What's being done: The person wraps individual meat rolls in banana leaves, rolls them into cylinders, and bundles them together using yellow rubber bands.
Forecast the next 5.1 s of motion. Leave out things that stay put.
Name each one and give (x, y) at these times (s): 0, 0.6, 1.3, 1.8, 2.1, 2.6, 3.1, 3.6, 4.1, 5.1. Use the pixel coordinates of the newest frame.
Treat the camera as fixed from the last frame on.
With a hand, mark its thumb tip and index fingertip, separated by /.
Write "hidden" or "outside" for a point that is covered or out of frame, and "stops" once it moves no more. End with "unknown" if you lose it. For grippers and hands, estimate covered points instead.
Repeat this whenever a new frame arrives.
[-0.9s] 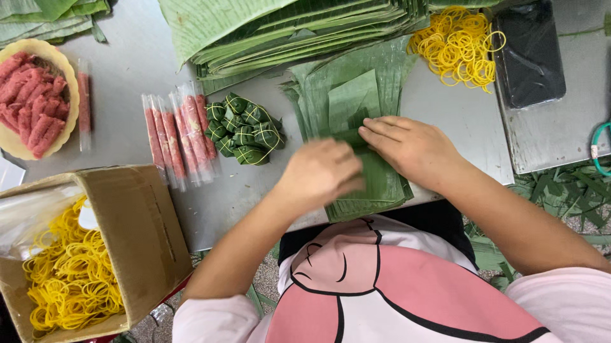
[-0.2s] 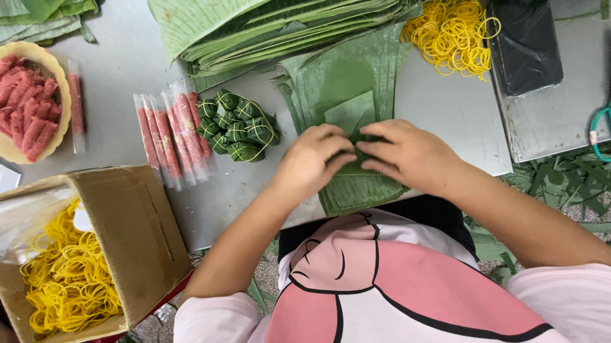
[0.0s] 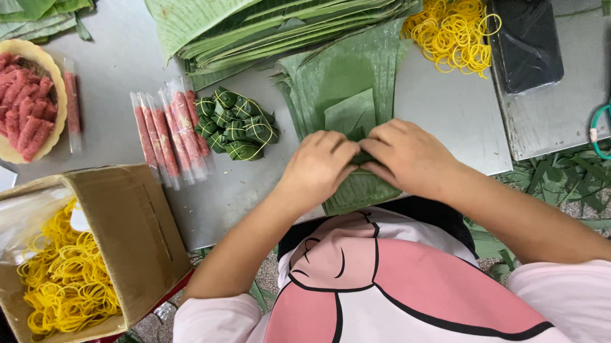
rolled banana leaf wrap: (357, 151) (349, 115) (336, 66) (352, 122) (371, 143) (357, 140) (345, 149) (335, 144) (378, 135) (391, 190)
black smartphone in plastic wrap: (528, 43) (528, 43) (528, 43) (528, 43) (528, 43) (528, 43) (524, 30) (521, 58) (535, 44) (535, 44)
left hand: (354, 167)/(354, 148) (343, 128)/(339, 113) (332, 81)/(324, 40) (361, 157)/(350, 113) (370, 163)/(357, 135) (372, 164)/(349, 135) (363, 167)/(344, 140) (356, 154)/(338, 126) (390, 154)/(370, 89) (379, 205)/(389, 146)
right hand: (368, 169)/(363, 148) (360, 127)/(355, 107) (346, 81)/(342, 46) (370, 128)/(364, 88) (408, 130)/(412, 122) (560, 67)/(608, 24) (497, 74)/(546, 36) (500, 118)/(514, 106) (382, 189)/(381, 135) (380, 217)/(376, 178)

